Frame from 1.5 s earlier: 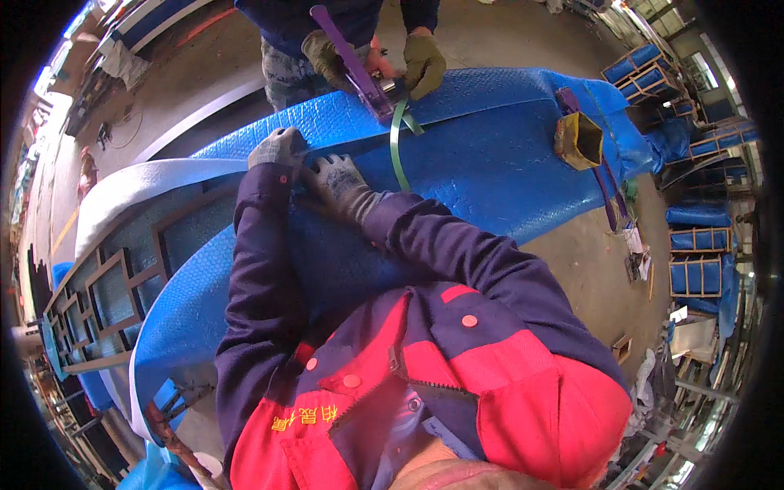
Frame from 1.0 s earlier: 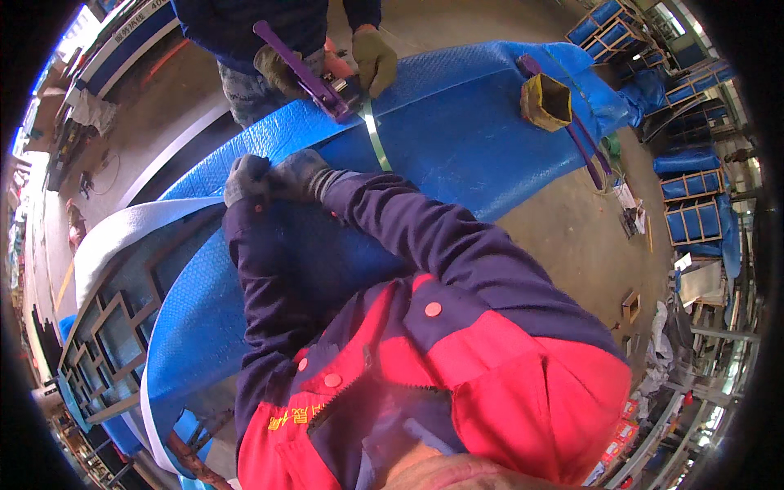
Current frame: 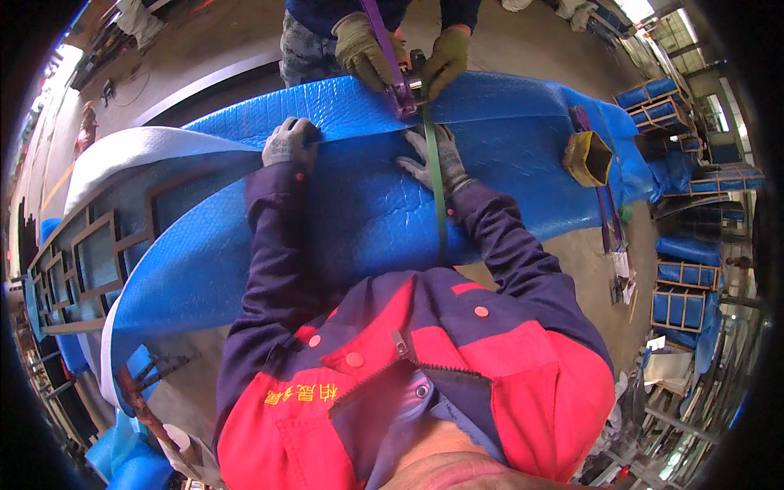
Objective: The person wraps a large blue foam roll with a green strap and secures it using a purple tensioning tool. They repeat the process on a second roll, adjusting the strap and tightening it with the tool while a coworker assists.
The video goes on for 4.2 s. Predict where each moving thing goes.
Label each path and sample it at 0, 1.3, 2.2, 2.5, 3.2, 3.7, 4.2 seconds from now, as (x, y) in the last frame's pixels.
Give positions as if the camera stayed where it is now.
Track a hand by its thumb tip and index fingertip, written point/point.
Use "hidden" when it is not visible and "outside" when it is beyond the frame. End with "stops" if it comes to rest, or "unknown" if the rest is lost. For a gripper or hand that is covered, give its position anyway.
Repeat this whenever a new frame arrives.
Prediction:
left hand: (315, 138)/(312, 132) (317, 138)/(314, 130) (308, 143)/(307, 139) (312, 145)/(311, 140) (304, 145)/(302, 139) (295, 137)/(293, 136) (291, 143)/(289, 140)
right hand: (404, 161)/(409, 135) (458, 162)/(470, 142) (458, 162)/(466, 145) (458, 162)/(465, 144) (452, 160)/(464, 142) (577, 148)/(578, 140) (561, 152)/(561, 141)

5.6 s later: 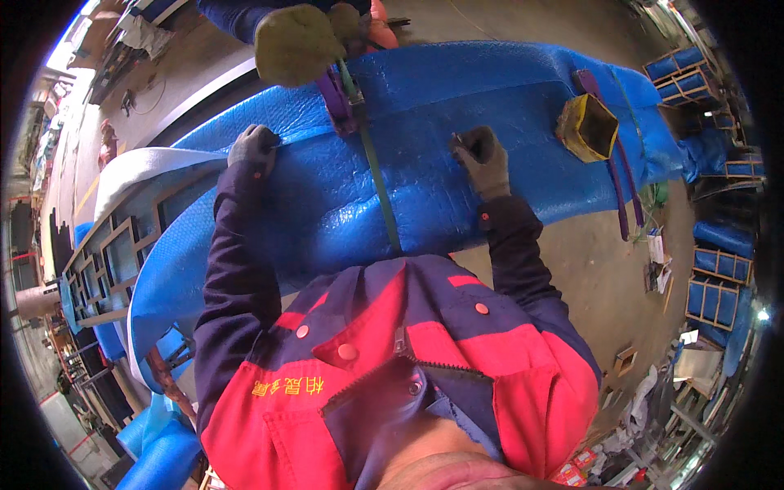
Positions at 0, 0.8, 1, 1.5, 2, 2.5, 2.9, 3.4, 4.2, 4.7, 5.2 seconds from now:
small metal strap seal: (457, 140) (429, 133) (427, 141) (437, 131) (423, 140) (401, 154) (371, 174) (382, 123) (378, 151) (377, 162) (371, 160)
left hand: (272, 143)/(271, 138) (283, 151)/(278, 135) (274, 142)/(262, 119) unknown
right hand: (455, 147)/(465, 140) (432, 145)/(445, 122) (422, 151)/(430, 130) (435, 135)/(436, 122) (400, 121)/(378, 117) (332, 196)/(315, 173) (379, 174)/(365, 157) (390, 142)/(393, 116) (383, 156)/(381, 145) (377, 164)/(373, 161) (375, 164)/(370, 163)

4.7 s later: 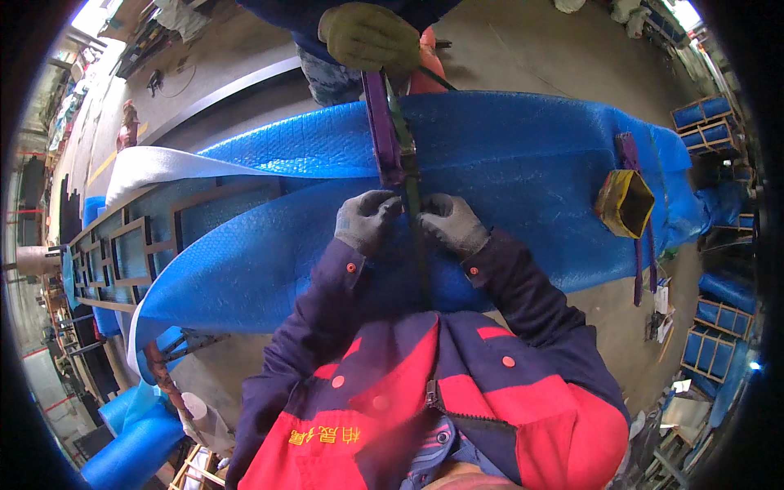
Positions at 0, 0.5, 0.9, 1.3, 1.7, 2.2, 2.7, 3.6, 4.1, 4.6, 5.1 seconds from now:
small metal strap seal: (416, 213) (413, 210) (410, 205) (400, 202) (387, 192) (403, 197) (406, 200) (411, 205) stops
left hand: (395, 202)/(393, 196) (399, 195)/(396, 194) (392, 193)/(391, 193) (382, 198)/(380, 198) (387, 192)/(378, 184) (400, 200)/(395, 189) (394, 225)/(398, 196) (407, 228)/(412, 209) (407, 231)/(413, 207) (293, 240)/(276, 218) (286, 239)/(271, 219)
right hand: (417, 216)/(412, 211) (415, 217)/(409, 214) (409, 219)/(403, 218) (400, 219)/(394, 214) (396, 228)/(403, 220) (565, 228)/(569, 213) (450, 219)/(457, 198) (638, 192)/(634, 168) (552, 206)/(549, 176) (436, 210)/(448, 186) (428, 210)/(439, 187)

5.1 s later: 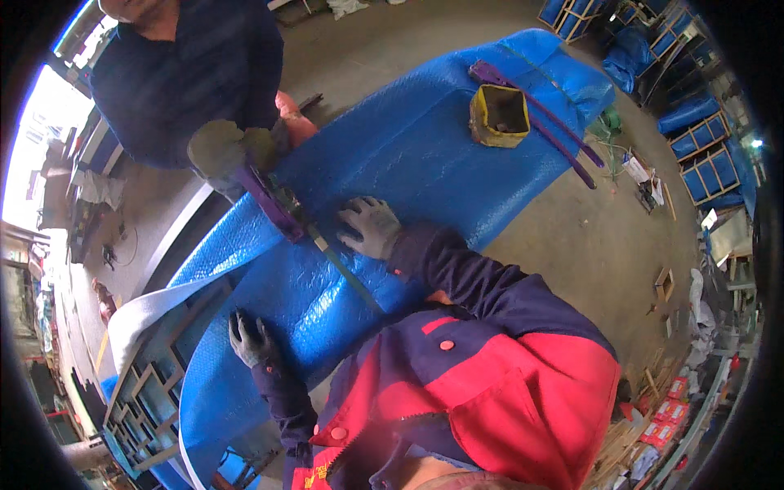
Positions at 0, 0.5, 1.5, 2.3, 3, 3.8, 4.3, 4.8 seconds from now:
purple long-handled strap crimper: (539, 118) (539, 118) (539, 118) (542, 102) (637, 61) (432, 399) (315, 260) (313, 288)
left hand: (258, 322)/(238, 312) (262, 318)/(239, 310) (252, 328)/(222, 318) (301, 301)/(275, 285) (323, 149)/(288, 96) (505, 190)/(446, 52) (156, 335)/(186, 330) (195, 391)/(222, 380)
right hand: (341, 237)/(341, 215) (349, 232)/(347, 211) (558, 84)/(564, 84) (538, 95)/(546, 94) (642, 114)/(656, 99) (651, 164)/(679, 137) (393, 111)/(358, 124) (413, 148)/(372, 171)

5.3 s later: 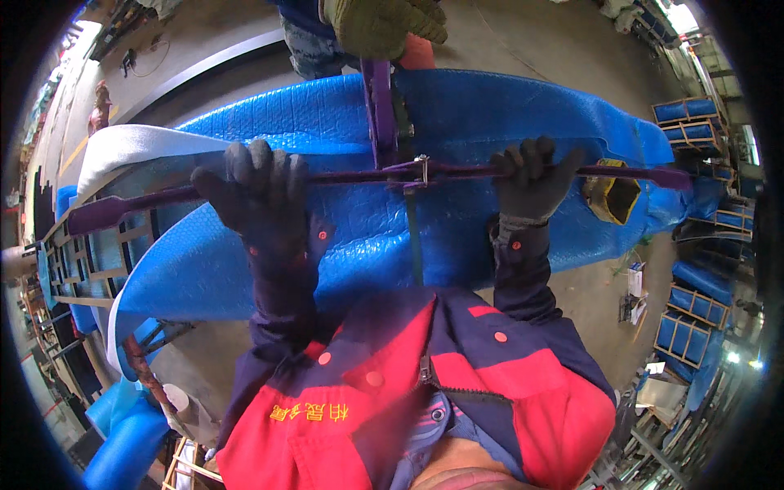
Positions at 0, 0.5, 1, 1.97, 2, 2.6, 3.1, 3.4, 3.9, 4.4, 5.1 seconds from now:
purple long-handled strap crimper: (413, 174) (420, 181) (412, 178) (410, 176) (411, 177) (416, 175) (422, 194) (446, 214) hidden hidden (435, 198)
left hand: (193, 184)/(240, 188) (217, 198)/(254, 197) (141, 214)/(158, 204) (125, 200)/(116, 192) (133, 192)/(119, 186) (146, 182)/(133, 185) (116, 201)/(118, 193) (93, 209)/(106, 223) unknown
right hand: (587, 156)/(552, 145) (567, 149)/(533, 148) (553, 147)/(525, 142) (591, 139)/(576, 135) (590, 140)/(575, 135) (593, 146)/(577, 141) (637, 183)/(618, 149) (680, 204)/(670, 166) (756, 231)/(756, 206) unknown

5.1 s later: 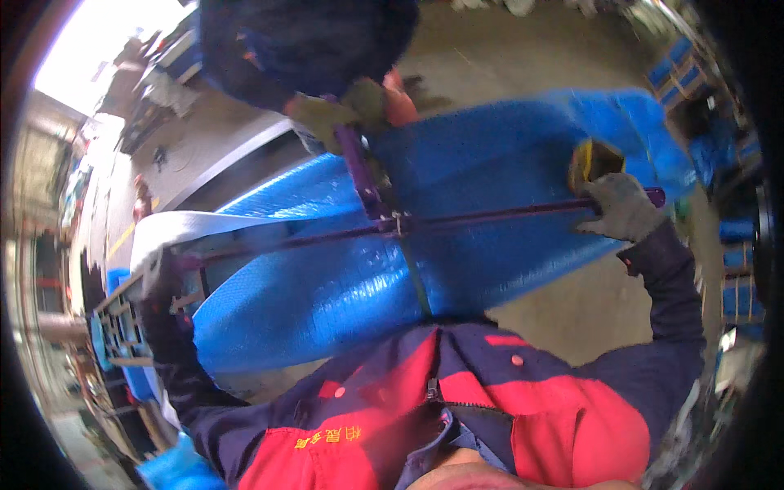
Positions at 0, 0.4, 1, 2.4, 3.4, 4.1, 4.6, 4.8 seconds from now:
purple long-handled strap crimper: (394, 225) (403, 277) (509, 209) (501, 206) stops
yellow open-top container: (595, 165) (595, 165) (595, 165) (596, 164) (436, 181) (432, 188) stops
left hand: (168, 251)/(178, 257) (210, 318)/(218, 319) (483, 326)/(467, 282) (414, 275)/(409, 248) (322, 261)/(300, 238) (235, 342)/(213, 336) (242, 356)/(225, 341) (196, 383)/(195, 369)
right hand: (578, 225)/(585, 194) (501, 335)/(506, 324) (523, 209)/(525, 213) (585, 187)/(595, 177) (443, 225)/(452, 205) (326, 293)/(312, 264) (239, 302)/(230, 277) (237, 298)/(229, 273)

